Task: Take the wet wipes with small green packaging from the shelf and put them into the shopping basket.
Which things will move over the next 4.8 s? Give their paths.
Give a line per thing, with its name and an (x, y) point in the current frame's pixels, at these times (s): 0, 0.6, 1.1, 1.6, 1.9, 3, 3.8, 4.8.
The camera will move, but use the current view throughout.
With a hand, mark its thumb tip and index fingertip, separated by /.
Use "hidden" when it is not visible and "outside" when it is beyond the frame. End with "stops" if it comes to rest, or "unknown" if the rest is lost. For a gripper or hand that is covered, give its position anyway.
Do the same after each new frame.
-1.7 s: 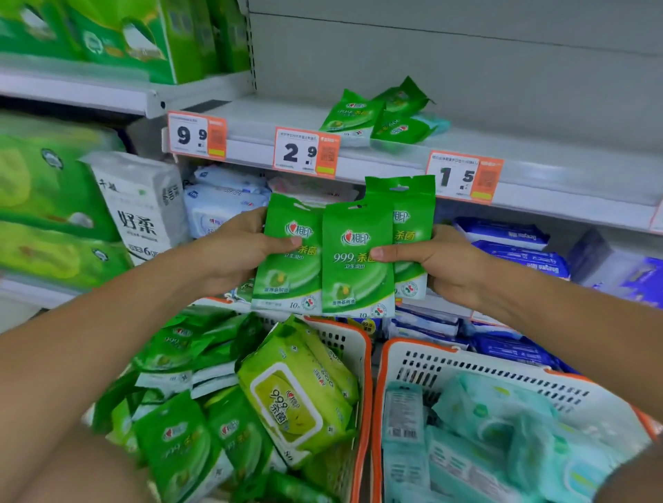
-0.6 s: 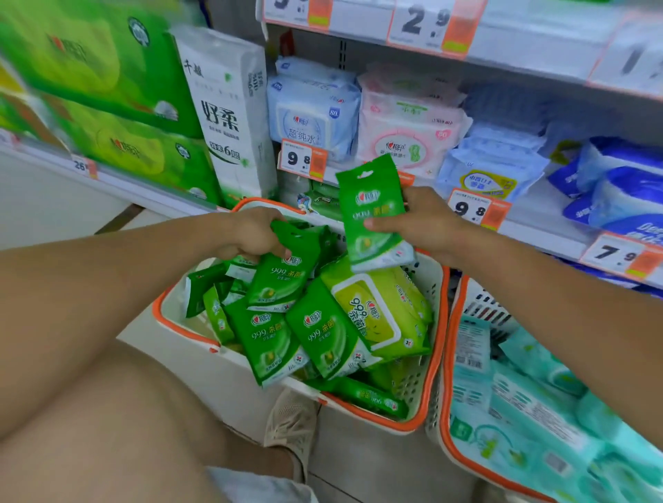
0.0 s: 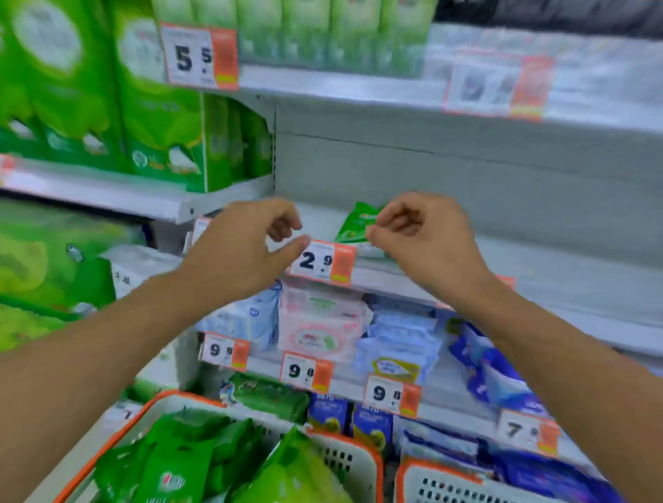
small green wipes packet: (358, 225) (362, 211) (323, 199) (288, 228) (263, 337) (229, 362) (288, 393) (327, 456)
small green wipes packet: hidden (401, 228) (349, 205) (338, 233) (313, 355) (304, 429) outside outside
small green wipes packet: hidden hidden (384, 219) (412, 240) (390, 398) outside stops
left hand: (309, 237)/(298, 228) (380, 229)/(345, 218) (339, 212)/(335, 204) (309, 231)/(315, 224) (289, 369)/(286, 330) (237, 380)/(245, 374) (289, 414)/(299, 390) (309, 403)/(314, 401)
right hand: (367, 233)/(376, 226) (357, 229)/(370, 223) (410, 241)/(403, 198) (437, 252)/(421, 206) (416, 411)/(388, 358) (323, 441)/(318, 427) (302, 408)/(294, 389) (383, 407)/(381, 417)

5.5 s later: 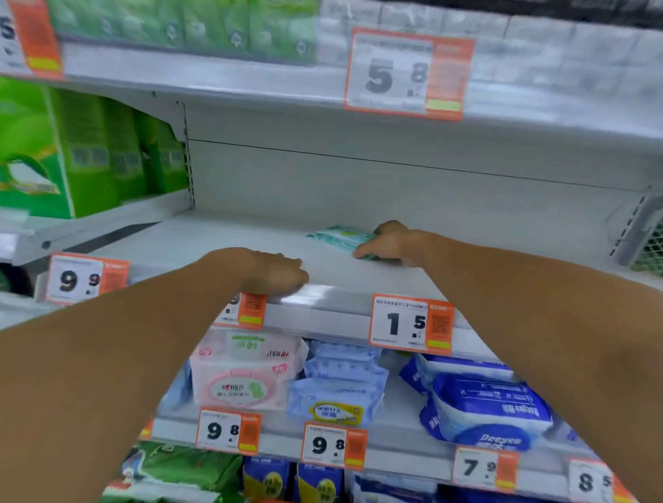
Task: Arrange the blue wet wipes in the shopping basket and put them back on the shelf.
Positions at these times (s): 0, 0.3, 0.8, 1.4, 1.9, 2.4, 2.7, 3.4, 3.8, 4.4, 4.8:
flat teal wipes packet: (344, 240) (378, 236) (453, 354) outside stops
left hand: (298, 279)/(298, 265) (306, 276)/(300, 266) (462, 406)/(453, 354) outside outside outside outside outside outside outside outside
right hand: (350, 254)/(372, 242) (396, 271)/(409, 225) (491, 453)/(490, 331) outside outside outside outside outside outside outside outside

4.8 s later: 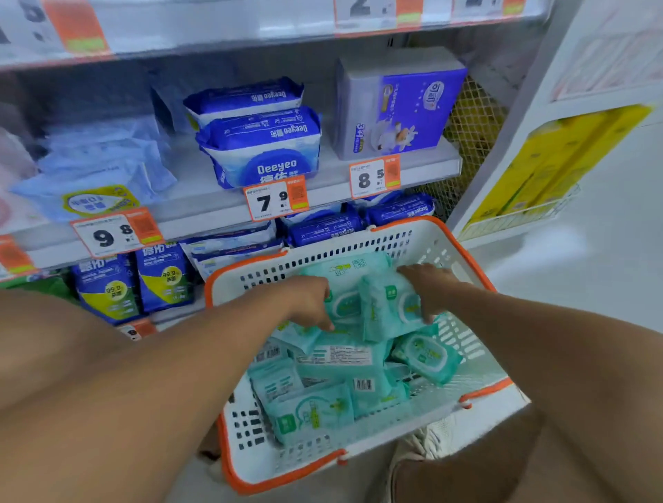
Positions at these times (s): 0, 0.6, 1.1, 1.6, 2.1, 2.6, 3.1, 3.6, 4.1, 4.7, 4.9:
large teal wipes pack: (394, 304) (384, 260) outside outside outside outside hidden hidden hidden outside outside
large teal wipes pack: (342, 358) (342, 358) (342, 358) (342, 358) (342, 358) (342, 358) (342, 358) (342, 358) (343, 348) (340, 218) (323, 170)
left hand: (336, 326)/(325, 293) (364, 263)/(363, 235) outside outside outside outside (329, 275)/(319, 262) (295, 378)/(288, 342) (283, 308)/(273, 340) (282, 217)/(307, 210) (283, 174)/(272, 138)
right hand: (426, 328)/(401, 268) (407, 284)/(395, 250) outside outside outside outside (345, 257)/(356, 248) (356, 394)/(355, 325) (379, 364)/(367, 323) (397, 240)/(401, 179) (426, 135)/(378, 116)

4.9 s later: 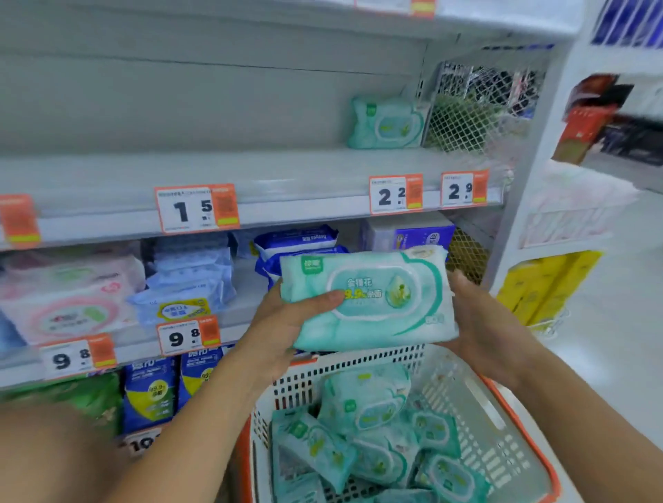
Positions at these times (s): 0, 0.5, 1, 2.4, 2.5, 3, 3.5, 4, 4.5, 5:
large teal wipes pack: (368, 299) (398, 138) (398, 138) (402, 132) stops
large teal wipes pack: (365, 397) (365, 397) (365, 397) (365, 397) (365, 397) (367, 396) (361, 397) (374, 284) (394, 191) (411, 142)
left hand: (349, 303)/(336, 278) (386, 131)/(374, 112) (379, 149)/(361, 128) (324, 418)/(316, 389) (314, 476)/(307, 443) (341, 420)/(326, 398) (343, 420)/(325, 387) (350, 286)/(320, 250) (378, 199)/(348, 155) (404, 142)/(371, 145)
right hand: (437, 291)/(403, 269) (432, 131)/(429, 122) (416, 144)/(429, 127) (346, 436)/(347, 402) (351, 467)/(355, 419) (381, 382)/(407, 373) (384, 378)/(390, 388) (428, 260)/(416, 284) (426, 206)/(428, 171) (432, 143)/(438, 131)

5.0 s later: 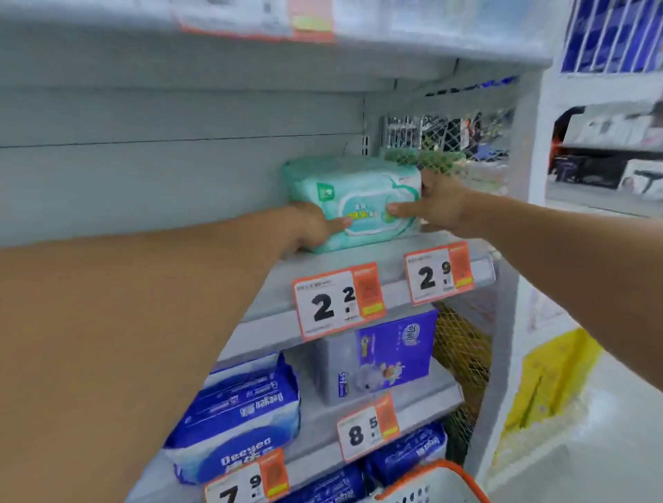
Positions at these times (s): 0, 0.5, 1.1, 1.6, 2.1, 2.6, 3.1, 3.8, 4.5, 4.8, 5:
large teal wipes pack: outside outside outside outside outside hidden (361, 177) (400, 212) hidden hidden hidden
left hand: (348, 213)/(309, 218) (354, 215)/(309, 199) outside outside outside outside/(244, 443) (333, 186)/(292, 141) (375, 226)/(338, 248) outside outside outside
right hand: (386, 209)/(392, 193) (401, 210)/(412, 208) outside outside outside outside/(372, 441) (390, 197)/(441, 113) (415, 209)/(463, 163) outside outside outside

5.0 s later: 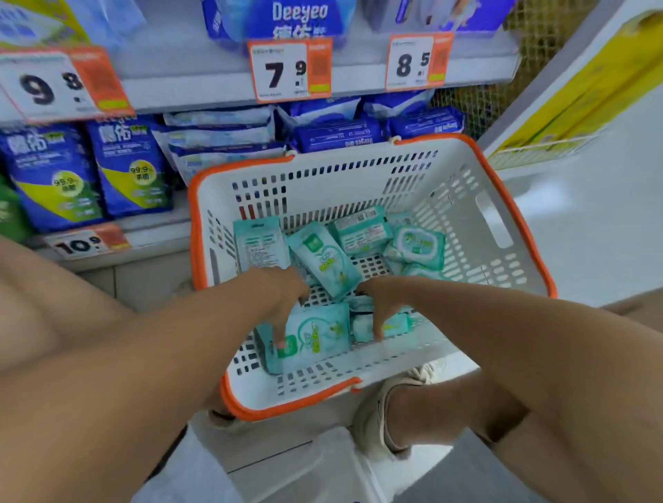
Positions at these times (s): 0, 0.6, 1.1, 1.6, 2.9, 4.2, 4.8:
mini teal wipes pack: (381, 326) (366, 319) (368, 317) (364, 311) (341, 243) hidden outside
mini teal wipes pack: (425, 273) (425, 273) (425, 273) (425, 273) (424, 269) hidden outside
left hand: (289, 348)/(303, 298) (322, 319)/(318, 292) (338, 285)/(327, 294) (326, 285)/(323, 293) (345, 249)/(339, 236) unknown
right hand: (370, 342)/(358, 287) (374, 336)/(363, 292) (379, 336)/(368, 295) (375, 330)/(351, 291) (413, 249)/(413, 253) unknown

